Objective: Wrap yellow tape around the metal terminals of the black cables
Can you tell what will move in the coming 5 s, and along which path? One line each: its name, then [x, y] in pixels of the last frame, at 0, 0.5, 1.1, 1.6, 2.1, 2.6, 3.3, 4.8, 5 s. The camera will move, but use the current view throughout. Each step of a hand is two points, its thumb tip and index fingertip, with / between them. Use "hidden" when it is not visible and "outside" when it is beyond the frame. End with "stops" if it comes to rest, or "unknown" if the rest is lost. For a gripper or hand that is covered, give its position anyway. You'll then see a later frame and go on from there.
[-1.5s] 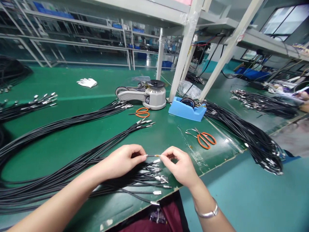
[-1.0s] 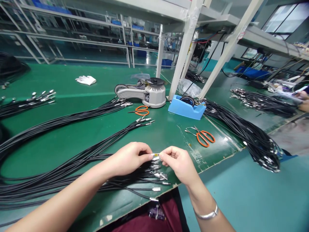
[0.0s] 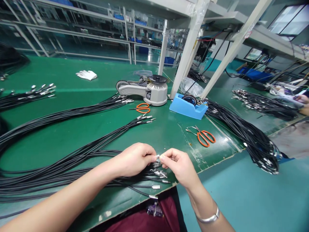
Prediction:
black cable with metal terminal: hidden hidden hidden [138, 125] [155, 121] [155, 119] [153, 121] hidden [145, 125]
left hand: [157, 157]/[154, 166] [160, 153]/[155, 162] [122, 134]/[124, 138] [124, 141]/[127, 143] [154, 124]/[156, 125] [152, 121]/[155, 123] [152, 125]/[154, 128] unknown
right hand: [160, 158]/[162, 161] [166, 149]/[163, 153] [165, 152]/[165, 159] [150, 120]/[147, 123] [161, 114]/[159, 118] [157, 117]/[158, 115] [157, 118]/[157, 116] [166, 77]/[166, 79] [168, 81]/[167, 84]

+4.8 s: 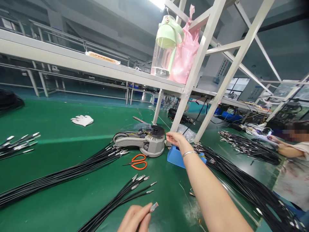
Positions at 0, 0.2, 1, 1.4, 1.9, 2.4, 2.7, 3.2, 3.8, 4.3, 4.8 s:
black cable with metal terminal: hidden [152, 203] [165, 217] [166, 219] [167, 218] [166, 219] [167, 216] [165, 217] [166, 222] stops
piece of yellow tape: hidden hidden [168, 229] [167, 230] [167, 228] [167, 228] [167, 226] [165, 221] [165, 224] stops
right hand: [167, 130]/[166, 131] [171, 138]/[170, 139] outside/[168, 230] outside/[168, 229] outside/[167, 227] outside/[166, 227] outside/[166, 226] outside/[169, 226] outside outside outside

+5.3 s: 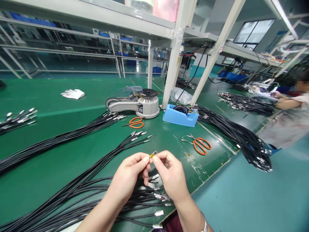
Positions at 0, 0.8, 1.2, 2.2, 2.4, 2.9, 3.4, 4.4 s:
black cable with metal terminal: [153, 154] [158, 163] [162, 165] [167, 172] [167, 172] [170, 174] [171, 177] hidden
piece of yellow tape: [152, 155] [157, 163] [161, 166] [170, 171] [169, 171] hidden hidden hidden
left hand: [152, 158]/[151, 166] [157, 165]/[155, 174] [161, 168]/[164, 173] [167, 174]/[166, 180] [168, 173]/[165, 183] [171, 175]/[169, 186] [172, 178]/[172, 189] [146, 142]/[149, 142]
right hand: [155, 159]/[153, 162] [164, 164]/[162, 159] [164, 165]/[164, 167] [173, 170]/[173, 174] [173, 170]/[173, 174] [174, 173]/[176, 177] [174, 176]/[175, 181] [148, 136]/[148, 140]

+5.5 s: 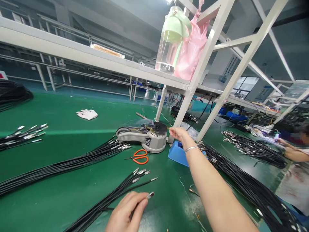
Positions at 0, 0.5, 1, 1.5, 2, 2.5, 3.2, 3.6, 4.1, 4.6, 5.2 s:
black cable with metal terminal: hidden [149, 190] [157, 199] [163, 206] [164, 205] [163, 207] [163, 206] [163, 205] [162, 203] [165, 205] [164, 205]
piece of yellow tape: hidden [161, 202] [162, 213] [172, 200] [174, 196] [163, 216] [163, 216] [163, 217] [162, 212] [164, 210] [164, 210]
right hand: [172, 124]/[171, 125] [165, 208]/[160, 204] [168, 221]/[162, 212] [169, 207]/[170, 199] [173, 208]/[173, 198] outside/[162, 216] outside/[163, 216] outside/[162, 215] outside/[161, 213] [173, 210]/[165, 211] [171, 204]/[166, 208]

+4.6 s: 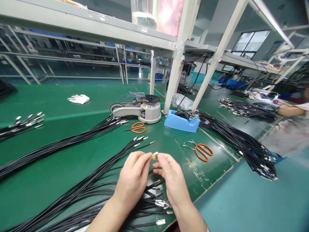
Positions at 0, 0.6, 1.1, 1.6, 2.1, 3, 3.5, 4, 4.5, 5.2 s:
black cable with metal terminal: [154, 154] [154, 154] [154, 155] [154, 156] [153, 156] [154, 170] [158, 165] [162, 170] [154, 170] [161, 170]
piece of yellow tape: [154, 157] [154, 157] [154, 156] [153, 157] [153, 157] [153, 171] [158, 166] [159, 168] [160, 169] hidden
left hand: [149, 161]/[153, 156] [148, 160]/[152, 157] [149, 160]/[152, 159] [150, 158]/[151, 163] [150, 158]/[150, 164] [152, 174]/[150, 181] [157, 166]/[158, 171] [163, 170]/[163, 178] [153, 174]/[154, 179] [162, 172]/[160, 182]
right hand: [161, 155]/[156, 158] [159, 152]/[156, 156] [156, 160]/[153, 162] [156, 161]/[153, 163] [155, 161]/[153, 163] [156, 171]/[154, 167] [162, 162]/[162, 166] [164, 171]/[164, 173] [164, 166]/[164, 169] [165, 168]/[165, 172]

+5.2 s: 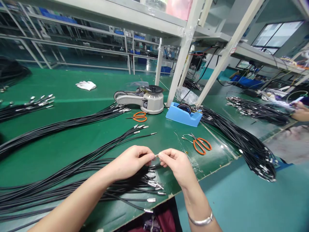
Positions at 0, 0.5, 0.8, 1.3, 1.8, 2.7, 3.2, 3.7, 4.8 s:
black cable with metal terminal: [156, 156] [157, 159] [156, 165] [162, 163] [162, 163] [162, 163] [162, 163] [162, 163] hidden
black cable with metal terminal: [152, 134] [152, 134] [152, 134] [152, 126] [153, 127] [151, 141] [150, 140] [148, 139] [151, 140]
piece of yellow tape: hidden hidden hidden hidden hidden hidden hidden [168, 105] [152, 146]
left hand: [155, 157]/[153, 165] [158, 159]/[156, 170] [151, 145]/[154, 147] [150, 129]/[153, 128] [153, 130]/[153, 135] [151, 145]/[153, 143] unknown
right hand: [159, 154]/[159, 158] [159, 156]/[159, 161] [162, 162]/[163, 168] [157, 125]/[156, 124] [156, 124]/[156, 127] [161, 117]/[161, 119] [163, 87]/[163, 89] [169, 106]/[165, 109] [152, 162]/[151, 151]

